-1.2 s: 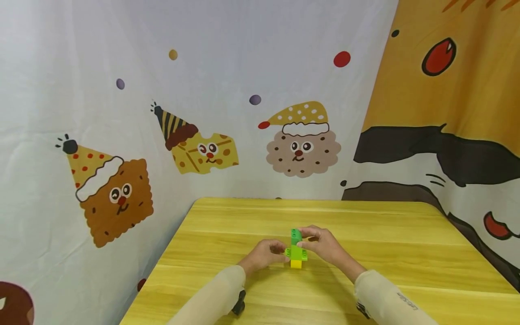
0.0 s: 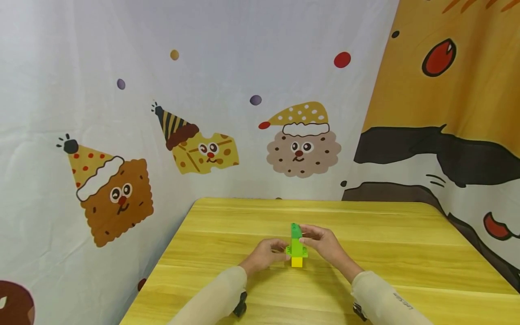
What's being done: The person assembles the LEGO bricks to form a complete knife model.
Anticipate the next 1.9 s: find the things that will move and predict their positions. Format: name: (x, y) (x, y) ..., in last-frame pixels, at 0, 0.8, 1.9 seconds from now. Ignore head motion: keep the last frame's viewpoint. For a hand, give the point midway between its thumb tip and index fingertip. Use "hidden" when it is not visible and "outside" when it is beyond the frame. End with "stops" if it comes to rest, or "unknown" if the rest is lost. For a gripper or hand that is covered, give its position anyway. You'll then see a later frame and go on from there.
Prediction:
left hand: (291, 253) (290, 239) (292, 245)

